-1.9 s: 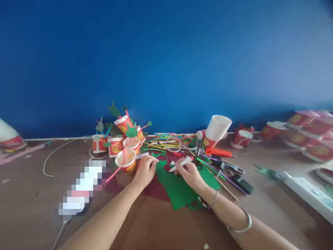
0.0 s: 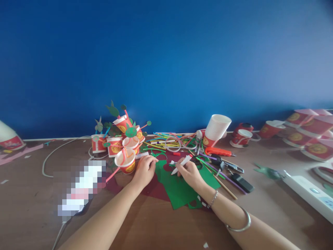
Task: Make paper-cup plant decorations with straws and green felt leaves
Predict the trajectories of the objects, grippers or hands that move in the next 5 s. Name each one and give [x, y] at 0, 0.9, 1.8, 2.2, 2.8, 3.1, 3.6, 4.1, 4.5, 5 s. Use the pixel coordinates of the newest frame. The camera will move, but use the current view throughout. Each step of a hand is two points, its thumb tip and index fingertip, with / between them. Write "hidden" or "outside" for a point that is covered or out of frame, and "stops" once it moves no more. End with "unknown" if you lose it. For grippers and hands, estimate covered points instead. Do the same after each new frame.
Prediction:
white marker with red end: [181, 165] [177, 168] stops
left hand: [154, 161]/[159, 163] [154, 161]/[159, 162] [154, 161]/[159, 163] [153, 161]/[159, 163] [154, 161]/[159, 163] [154, 161]/[158, 163] [154, 161]/[159, 163] [154, 161]/[158, 163] [154, 161]/[158, 162] [151, 161]/[155, 155]
right hand: [176, 163]/[178, 171] [172, 167]/[173, 170] [172, 166]/[173, 169] [171, 167]/[172, 171] [171, 167]/[172, 171] [170, 169]/[171, 171] [171, 168]/[171, 171] [170, 169]/[170, 170] [170, 170]/[170, 172] [171, 168]/[168, 167]

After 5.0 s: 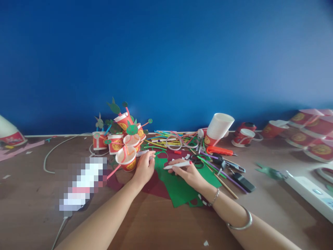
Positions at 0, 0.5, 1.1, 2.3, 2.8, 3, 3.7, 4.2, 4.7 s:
white marker with red end: [177, 165] [187, 165] [188, 166] [178, 174] stops
left hand: [152, 159]/[156, 153] [144, 162]/[153, 152] [149, 159]/[156, 156] stops
right hand: [172, 166]/[169, 165] [179, 161]/[175, 160] [180, 162]/[176, 163] [170, 172]/[175, 177] stops

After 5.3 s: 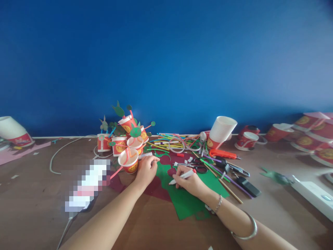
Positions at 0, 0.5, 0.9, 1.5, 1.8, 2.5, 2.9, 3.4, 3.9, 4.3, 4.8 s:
white marker with red end: [181, 178] [187, 173] [186, 173] [187, 173] [187, 172] [187, 172] [187, 173] [186, 173] [188, 171] [187, 167] [177, 166]
right hand: [173, 176]/[178, 180] [180, 170]/[186, 175] [179, 170]/[185, 176] [180, 170]/[186, 176] [179, 170]/[185, 175] [180, 170]/[186, 175] [179, 171]/[186, 176] [179, 171]/[185, 175] [180, 167]/[186, 174] [178, 164]/[181, 169] [168, 163]/[174, 168]

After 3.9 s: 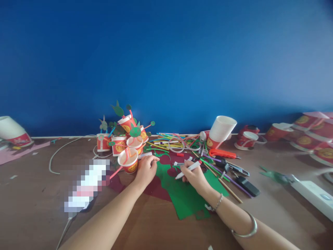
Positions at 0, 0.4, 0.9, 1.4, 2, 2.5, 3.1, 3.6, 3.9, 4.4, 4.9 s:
white marker with red end: [188, 170] [187, 167] [177, 166] stops
right hand: [180, 167]/[185, 173] [177, 163]/[181, 169] [168, 162]/[173, 167] [168, 162]/[173, 168] [168, 163]/[173, 169] [167, 164]/[171, 170] [167, 166]/[171, 170] stops

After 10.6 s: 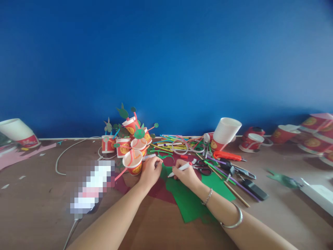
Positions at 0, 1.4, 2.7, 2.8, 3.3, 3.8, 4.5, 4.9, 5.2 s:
right hand: [173, 169]/[177, 172] [171, 164]/[171, 168] stops

